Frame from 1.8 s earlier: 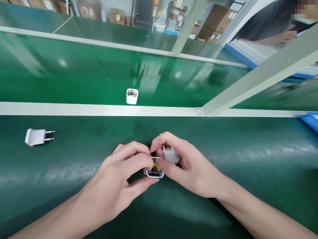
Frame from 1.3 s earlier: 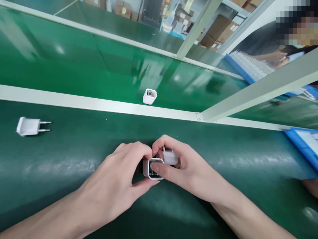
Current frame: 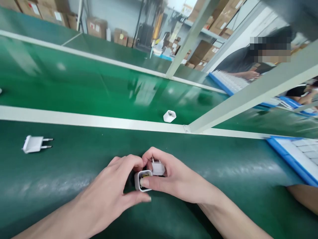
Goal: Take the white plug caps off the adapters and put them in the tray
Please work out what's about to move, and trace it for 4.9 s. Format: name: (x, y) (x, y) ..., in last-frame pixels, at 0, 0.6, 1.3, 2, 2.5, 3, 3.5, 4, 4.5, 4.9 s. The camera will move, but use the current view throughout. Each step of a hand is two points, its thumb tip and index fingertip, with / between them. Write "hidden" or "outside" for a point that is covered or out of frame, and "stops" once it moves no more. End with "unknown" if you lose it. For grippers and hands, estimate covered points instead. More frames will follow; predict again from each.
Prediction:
white adapter housing: (169, 116) (163, 137) (158, 153) (159, 159) (159, 159) (157, 143) (102, 100) stops
white adapter housing: hidden outside outside outside outside outside outside outside (139, 109) (154, 114)
white two-pin plug cap: (158, 168) (194, 130) (164, 142) (166, 158) (166, 157) (162, 140) (102, 95) stops
white two-pin plug cap: (34, 144) (34, 144) (34, 144) (34, 144) (34, 144) (34, 144) (34, 144) (131, 132) (178, 131) (181, 130)
left hand: (144, 188)/(141, 171) (197, 124)/(195, 121) (164, 165)/(152, 155) (160, 161)/(152, 152) (159, 158)/(150, 152) (157, 142)/(142, 136) (69, 100)/(57, 89) (131, 144)/(130, 137) (143, 114)/(144, 101) (160, 118)/(158, 112)
right hand: (143, 181)/(146, 169) (204, 126)/(204, 123) (161, 143)/(157, 129) (161, 149)/(157, 150) (160, 151)/(156, 154) (167, 138)/(166, 133) (162, 137)/(163, 130) (163, 148)/(159, 137) (179, 130)/(174, 132) (185, 127)/(177, 134)

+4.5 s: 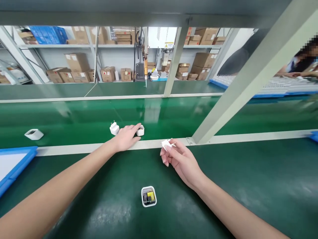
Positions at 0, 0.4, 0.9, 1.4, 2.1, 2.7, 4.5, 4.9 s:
white adapter housing: (141, 131) (153, 133) (150, 162) (146, 159) (142, 156) (126, 132) (184, 129) (184, 129)
white two-pin plug cap: (166, 145) (168, 144) (153, 158) (149, 154) (147, 155) (130, 130) (146, 128) (146, 128)
white two-pin plug cap: hidden hidden hidden hidden hidden hidden (10, 162) (96, 163)
left hand: (141, 135)/(141, 125) (156, 136)/(154, 131) (156, 168)/(149, 163) (155, 169)/(147, 164) (155, 168)/(145, 165) (134, 139)/(132, 135) (22, 163)/(25, 164) (104, 165)/(108, 161)
right hand: (165, 144)/(166, 146) (169, 141)/(167, 148) (155, 161)/(151, 157) (155, 159)/(151, 159) (154, 160)/(150, 160) (160, 147)/(161, 146) (147, 161)/(151, 152) (150, 160)/(151, 154)

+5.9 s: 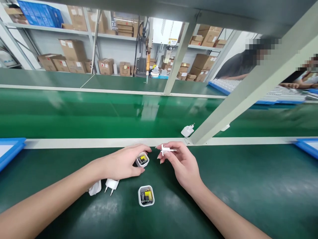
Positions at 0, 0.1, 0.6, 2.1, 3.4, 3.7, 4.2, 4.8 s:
white adapter housing: (146, 196) (146, 196) (146, 196) (146, 196) (146, 196) (146, 196) (144, 164) (147, 168)
white adapter housing: (143, 159) (144, 157) (152, 166) (147, 164) (121, 130) stops
white two-pin plug cap: (165, 150) (163, 150) (150, 155) (142, 158) (121, 126) stops
white two-pin plug cap: (112, 184) (112, 184) (112, 184) (112, 184) (139, 175) (155, 167) (157, 158) (151, 151)
left hand: (145, 170)/(151, 153) (146, 166)/(147, 153) (155, 177)/(145, 169) (150, 175)/(145, 166) (144, 168)/(138, 172) (158, 182)/(152, 171) (147, 169)/(144, 165) (146, 178)/(148, 167)
right hand: (164, 150)/(164, 149) (162, 151)/(163, 149) (154, 160)/(154, 161) (153, 162)/(159, 173) (152, 170)/(151, 158) (155, 167)/(153, 165) (158, 155)/(159, 160) (153, 156)/(153, 152)

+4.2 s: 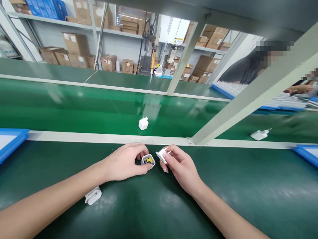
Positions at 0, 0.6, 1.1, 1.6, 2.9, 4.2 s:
white adapter housing: (148, 161) (150, 166) (148, 170) (147, 170) (148, 168) (153, 174)
white two-pin plug cap: (162, 155) (160, 152) (153, 167) (151, 167) (151, 166) (163, 163)
left hand: (152, 166)/(148, 162) (150, 175)/(151, 164) (149, 178)/(147, 171) (148, 176)/(141, 173) (155, 172)/(153, 175) (149, 178)/(153, 176)
right hand: (163, 153)/(164, 157) (158, 154)/(157, 149) (151, 167)/(150, 166) (148, 167)/(148, 171) (155, 164)/(147, 166) (161, 158)/(157, 156)

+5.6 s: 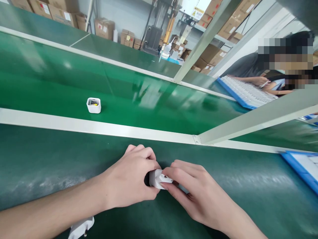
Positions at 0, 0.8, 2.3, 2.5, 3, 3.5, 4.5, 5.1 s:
white adapter housing: (155, 179) (157, 174) (156, 177) (156, 176) (157, 178) (165, 179) (166, 188) (166, 188)
white adapter housing: (94, 105) (94, 105) (94, 105) (94, 105) (94, 105) (94, 105) (170, 156) (169, 158)
white two-pin plug cap: (163, 179) (164, 176) (163, 176) (163, 175) (163, 177) (175, 181) (194, 150) (185, 152)
left hand: (157, 188)/(157, 184) (165, 181)/(163, 186) (160, 180)/(159, 180) (160, 181)/(157, 181) (161, 185)/(160, 181) (169, 192)/(167, 181) (174, 166)/(177, 159) (171, 167)/(168, 159)
right hand: (163, 182)/(162, 185) (175, 179)/(162, 177) (168, 177)/(165, 184) (164, 177)/(166, 185) (163, 176)/(168, 186) (179, 182)/(186, 188) (197, 149)/(191, 151) (184, 150)/(185, 157)

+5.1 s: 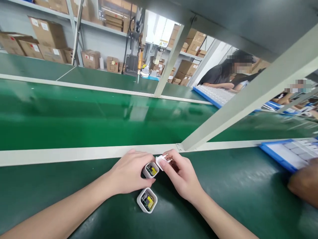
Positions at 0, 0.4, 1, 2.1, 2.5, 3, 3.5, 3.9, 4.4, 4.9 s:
white adapter housing: (151, 170) (155, 172) (155, 174) (156, 165) (158, 162) (148, 152) (153, 174) stops
white two-pin plug cap: (161, 161) (157, 166) (156, 171) (151, 153) (152, 154) (144, 147) (159, 170) (161, 163) (157, 174) (155, 174)
left hand: (154, 179)/(149, 171) (157, 180)/(144, 173) (158, 184)/(144, 173) (158, 170)/(150, 167) (158, 171)/(146, 166) (155, 166)/(140, 160) (158, 189)/(144, 178) (159, 188)/(147, 177) (159, 188)/(145, 177) (158, 187)/(144, 176)
right hand: (159, 159)/(162, 166) (157, 165)/(161, 171) (156, 168)/(161, 177) (153, 177)/(154, 156) (152, 172)/(151, 159) (164, 161)/(164, 144) (157, 168)/(157, 168) (159, 167)/(159, 161) (156, 174)/(157, 175) (156, 173)/(159, 181)

